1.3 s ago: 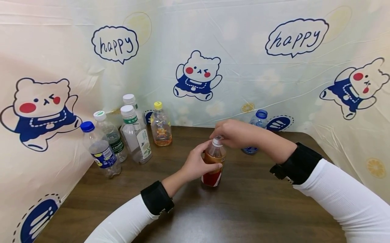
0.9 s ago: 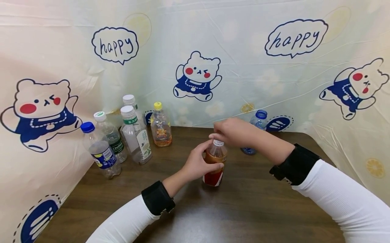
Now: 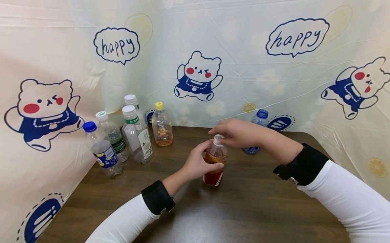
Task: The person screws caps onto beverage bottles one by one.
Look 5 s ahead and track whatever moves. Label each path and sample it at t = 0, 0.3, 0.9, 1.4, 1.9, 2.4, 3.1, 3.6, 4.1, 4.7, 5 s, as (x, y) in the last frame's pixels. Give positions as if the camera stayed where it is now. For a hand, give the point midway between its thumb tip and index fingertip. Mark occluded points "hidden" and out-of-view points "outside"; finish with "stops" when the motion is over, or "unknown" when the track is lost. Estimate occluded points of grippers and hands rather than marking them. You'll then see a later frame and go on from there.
tea bottle with red label: (215, 163) (214, 164) (214, 163) (210, 160) (205, 161) (203, 161) (188, 156) (170, 143) (167, 139) stops
white bottle cap: (219, 140) (219, 140) (217, 139) (213, 137) (208, 138) (204, 140) (187, 135) (169, 124) (164, 123) stops
left hand: (220, 152) (220, 151) (218, 150) (213, 148) (208, 150) (205, 151) (189, 147) (170, 134) (165, 131) stops
right hand: (214, 141) (215, 141) (213, 141) (216, 138) (224, 145) (227, 153) (230, 157) (230, 159) stops

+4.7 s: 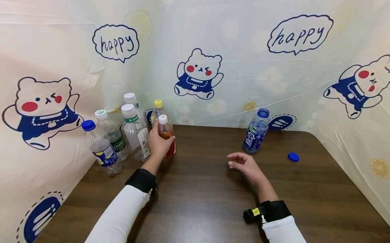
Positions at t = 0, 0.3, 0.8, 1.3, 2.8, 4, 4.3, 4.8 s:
wide-mouth blue plastic bottle: (256, 131) (256, 131) (256, 131) (256, 131) (246, 132) (217, 147) (210, 151) (206, 153)
left hand: (164, 128) (163, 128) (211, 136) (247, 133) (249, 127) (218, 140) (211, 143) (207, 146)
right hand: (228, 161) (230, 161) (243, 158) (256, 159) (256, 159) (251, 159) (249, 160) (264, 159)

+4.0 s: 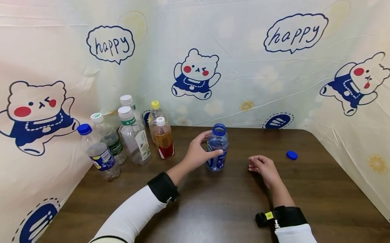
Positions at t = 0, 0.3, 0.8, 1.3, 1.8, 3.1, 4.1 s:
wide-mouth blue plastic bottle: (217, 148) (210, 152) (207, 154) (208, 156) (206, 156) (211, 160) (215, 163)
wide blue bottle cap: (292, 155) (292, 155) (292, 155) hidden hidden (237, 133) (219, 139)
left hand: (217, 141) (210, 144) (206, 146) (206, 148) (205, 147) (210, 151) (215, 152)
right hand: (250, 158) (248, 159) (263, 159) (290, 155) (287, 155) (230, 136) (212, 144)

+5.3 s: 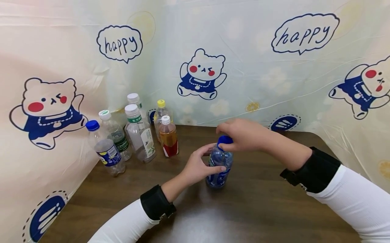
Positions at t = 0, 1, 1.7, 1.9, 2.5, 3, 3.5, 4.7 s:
wide-mouth blue plastic bottle: (220, 165) (218, 166) (218, 165) (217, 164) (216, 164) (216, 164) (214, 163) (192, 162)
wide blue bottle cap: (225, 141) (222, 142) (220, 139) (220, 139) (221, 139) (219, 140) (218, 140) (192, 138)
left hand: (221, 155) (219, 154) (217, 153) (217, 152) (218, 152) (216, 152) (214, 152) (189, 151)
right hand: (219, 142) (218, 144) (217, 142) (217, 142) (216, 142) (221, 140) (232, 139) (237, 162)

